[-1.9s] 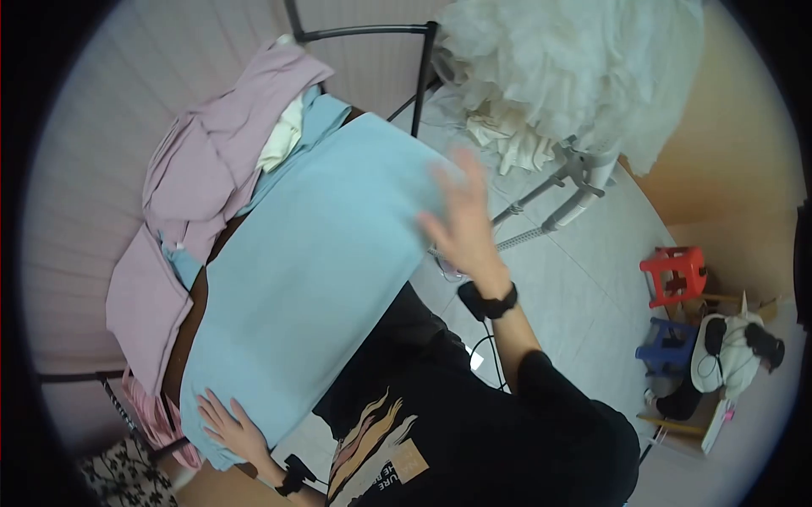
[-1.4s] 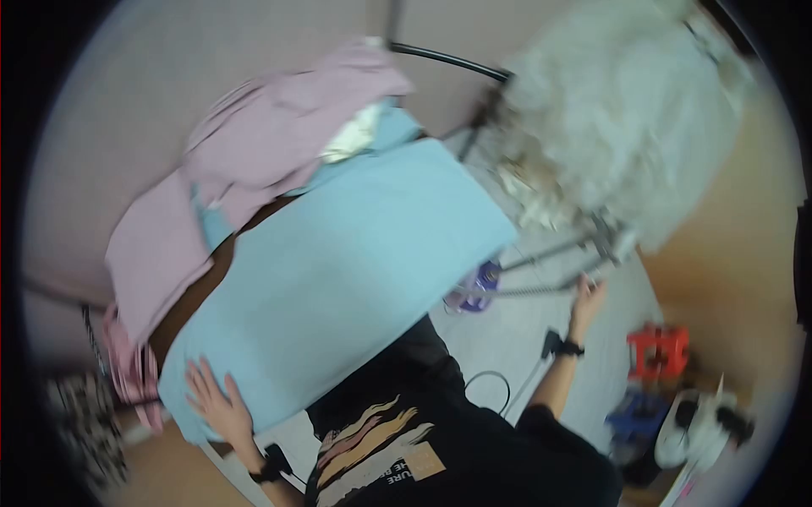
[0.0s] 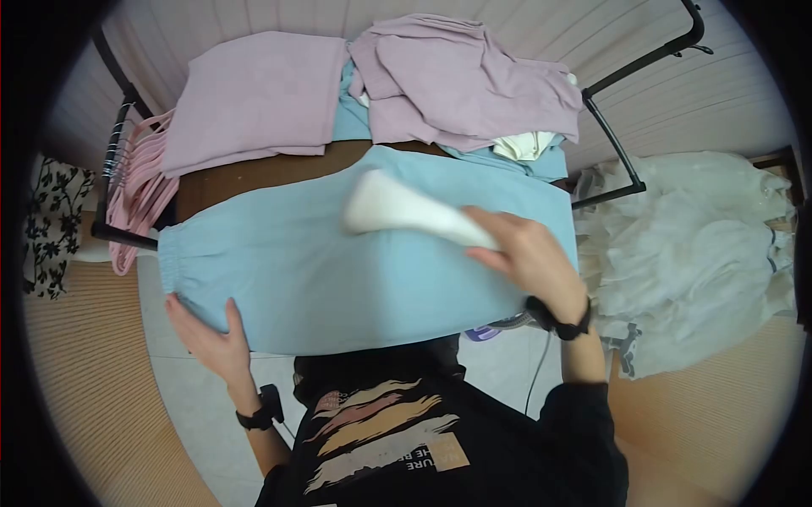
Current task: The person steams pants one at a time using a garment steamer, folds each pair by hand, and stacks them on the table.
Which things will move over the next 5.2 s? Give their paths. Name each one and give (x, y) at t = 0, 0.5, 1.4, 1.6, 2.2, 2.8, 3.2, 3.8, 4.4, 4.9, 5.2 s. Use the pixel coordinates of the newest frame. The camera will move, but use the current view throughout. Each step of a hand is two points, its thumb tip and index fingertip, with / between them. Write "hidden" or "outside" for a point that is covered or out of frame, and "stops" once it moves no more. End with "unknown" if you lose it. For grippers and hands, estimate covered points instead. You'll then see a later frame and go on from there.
light blue pants: (374, 260) (374, 260) (374, 260) (374, 260) (374, 260) (374, 260) (374, 260) (374, 260) (374, 260) (350, 258) (300, 259)
white garment steamer head: (412, 212) (590, 223) (590, 267) (599, 266) (316, 298) (648, 362) (627, 356) stops
left hand: (225, 301)/(171, 294) (226, 301)/(174, 293) (243, 327)/(179, 305) (247, 329)/(181, 305) (249, 346)/(181, 307) (197, 284)/(191, 270) (194, 286)/(187, 273) (197, 296)/(190, 283) (181, 298)/(164, 284) (174, 294)/(158, 284) (155, 309)/(153, 297)
right hand: (474, 253)/(473, 213) (611, 284)/(622, 258) (602, 314)/(611, 294) (608, 318)/(619, 299) (375, 327)/(360, 288) (609, 379)/(614, 380) (596, 366)/(594, 371) (588, 362)/(600, 369) (553, 259)/(575, 239) (523, 238)/(537, 216) (521, 237)/(534, 217)

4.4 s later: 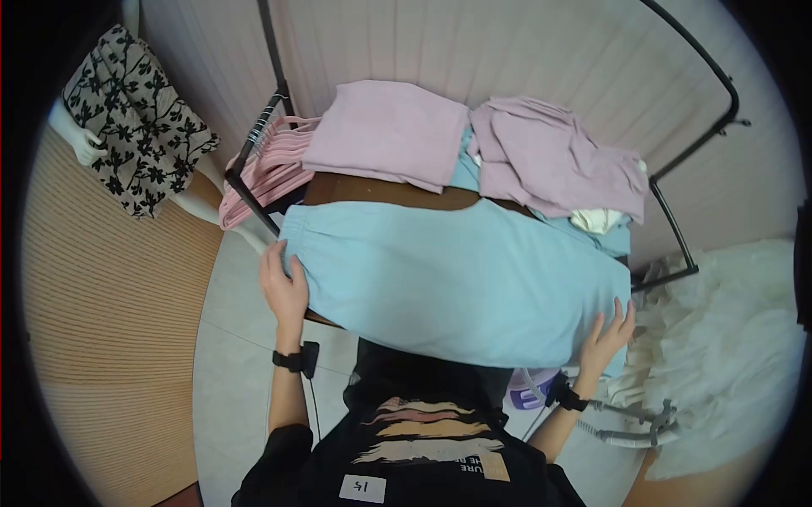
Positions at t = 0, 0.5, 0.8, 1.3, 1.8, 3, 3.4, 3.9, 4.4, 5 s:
light blue pants: (463, 281) (440, 283) (406, 263) (433, 273) (470, 280) (474, 288) (478, 295) (438, 281) (422, 282) (417, 278)
left hand: (292, 258)/(281, 242) (286, 254)/(274, 241) (260, 259)/(262, 250) (279, 266)/(274, 266) (286, 262)/(273, 265) (318, 255)/(318, 227) (288, 258)/(282, 235) (261, 269)/(283, 268) (259, 257)/(265, 250) (242, 257)/(252, 252)
right hand: (603, 315)/(623, 300) (582, 297)/(597, 282) (581, 296)/(594, 282) (580, 298)/(596, 282) (582, 298)/(594, 281) (547, 323)/(566, 296) (602, 336)/(617, 317) (597, 336)/(609, 316) unknown

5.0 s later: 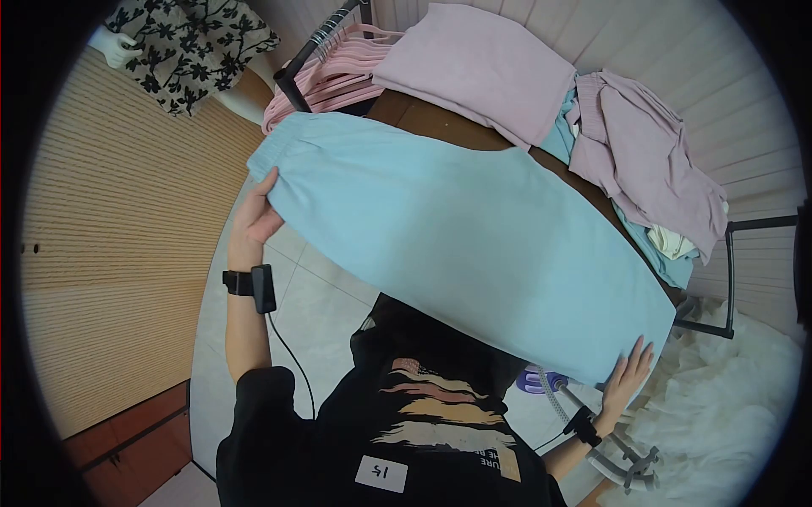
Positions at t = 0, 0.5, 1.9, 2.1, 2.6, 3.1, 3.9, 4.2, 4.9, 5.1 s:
light blue pants: (476, 241) (469, 241) (558, 286) (581, 295) (543, 278) (561, 286) (614, 257) (577, 246) (563, 256) (568, 261)
left hand: (275, 169)/(290, 165) (191, 191)/(202, 177) (485, 245)/(504, 226) (491, 240)/(514, 215) (485, 267)/(511, 237) (519, 192)/(534, 164) (467, 291)/(468, 267) (465, 304)/(465, 279) (434, 307)/(466, 295) (439, 295)/(466, 288)
right hand: (625, 357)/(642, 339) (614, 328)/(637, 306) (646, 328)/(665, 316) (670, 353)/(690, 340) (649, 347)/(662, 348) (638, 350)/(658, 352) (758, 247)/(786, 228) (689, 288)/(713, 276) (568, 377)/(576, 363) (584, 387)/(589, 373)

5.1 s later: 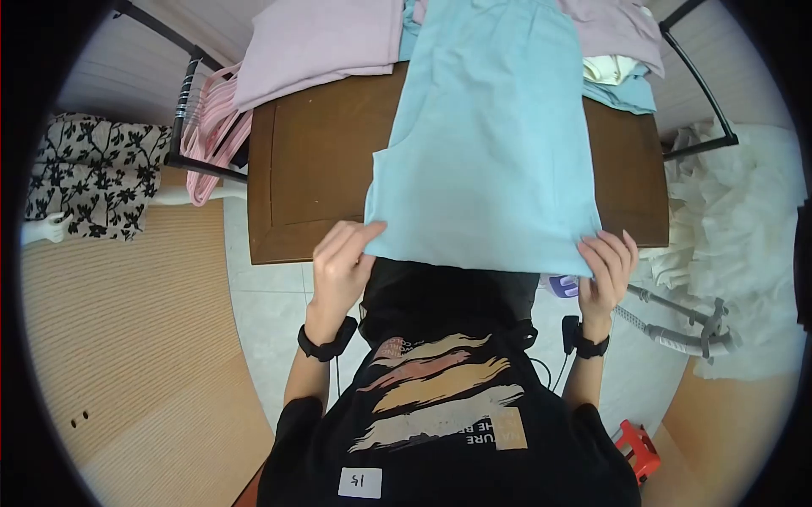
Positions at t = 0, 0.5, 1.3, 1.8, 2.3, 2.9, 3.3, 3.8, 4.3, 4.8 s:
light blue pants: (488, 142) (504, 255) (492, 151) (488, 144) (488, 144) (488, 144) (488, 144) (480, 172) (481, 182) (449, 222)
left hand: (370, 247)/(383, 226) (325, 377)/(344, 360) (391, 84)/(374, 55) (479, 201)/(481, 151) (463, 207)/(461, 158) unknown
right hand: (589, 264)/(583, 246) (635, 395)/(650, 369) (605, 106)/(626, 86) (499, 178)/(510, 129) (527, 199)/(546, 155) unknown

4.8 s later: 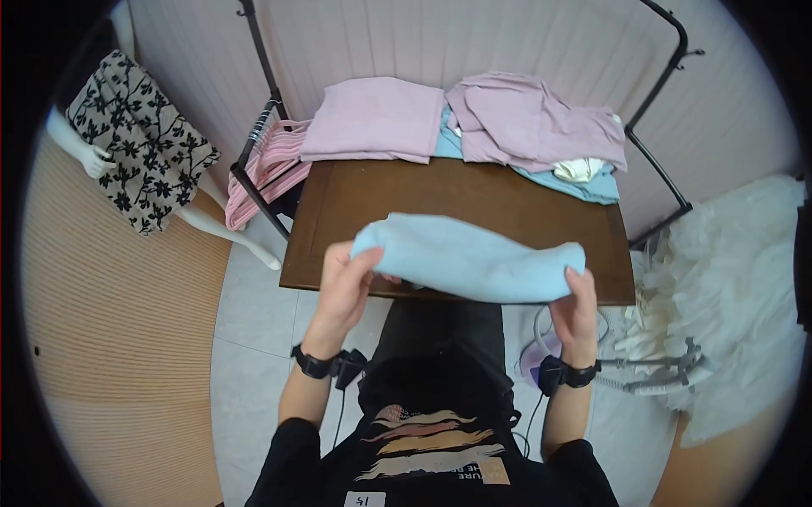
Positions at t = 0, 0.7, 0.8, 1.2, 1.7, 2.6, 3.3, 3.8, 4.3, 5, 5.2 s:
light blue pants: (467, 259) (376, 85) (377, 110) (377, 117) stops
pink pants: (530, 120) (530, 120) (530, 120) (530, 120) (530, 120) (530, 120) (540, 121) (496, 130) (459, 169) (464, 187) (468, 184)
left hand: (374, 245)/(390, 255) (309, 101)/(314, 106) (316, 127)/(319, 135) (319, 125)/(301, 105) (382, 118)/(382, 98) (377, 120)/(380, 98) (387, 124)/(384, 104) (424, 188)/(430, 180) (323, 285)/(304, 264) (337, 282)/(326, 270) (336, 286)/(328, 273)
right hand: (568, 264)/(550, 262) (424, 100)/(418, 114) (417, 124)/(417, 140) (413, 129)/(432, 104) (383, 124)/(389, 99) (389, 140)/(391, 116) (479, 99)/(477, 87) (434, 240)/(424, 216) (539, 144)/(529, 121) (543, 98)/(540, 96) (547, 103)/(542, 98)

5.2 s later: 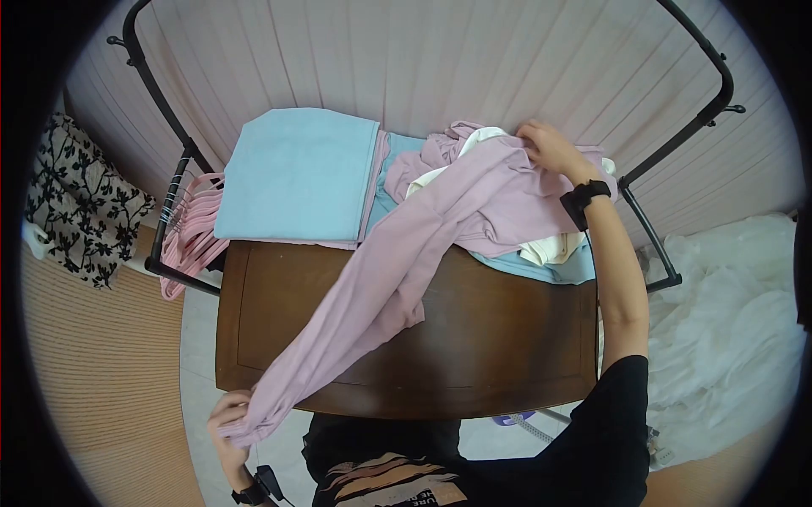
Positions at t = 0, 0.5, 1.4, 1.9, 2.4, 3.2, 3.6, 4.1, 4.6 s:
white garment steamer head: (612, 494) (612, 494) (612, 494) (612, 494) (612, 494) (612, 494) (612, 494) (646, 467) (590, 468)
pink pants: (419, 238) (393, 296) (424, 348) (507, 344) (446, 315) (418, 312) stops
left hand: (263, 421)/(253, 405) (219, 400)/(215, 396) (163, 433)/(154, 413) (215, 397)/(196, 343) (282, 367)/(274, 336) (274, 364)/(258, 333) (277, 340)/(274, 316) (267, 349)/(272, 342) (249, 353)/(230, 336)
right hand: (523, 149)/(517, 141) (493, 233)/(453, 212) (666, 294)/(671, 266) (765, 339)/(771, 316) (528, 393)/(537, 354) (552, 403)/(572, 378) (581, 460)/(607, 466) (610, 460)/(612, 462) (584, 448)/(603, 435)

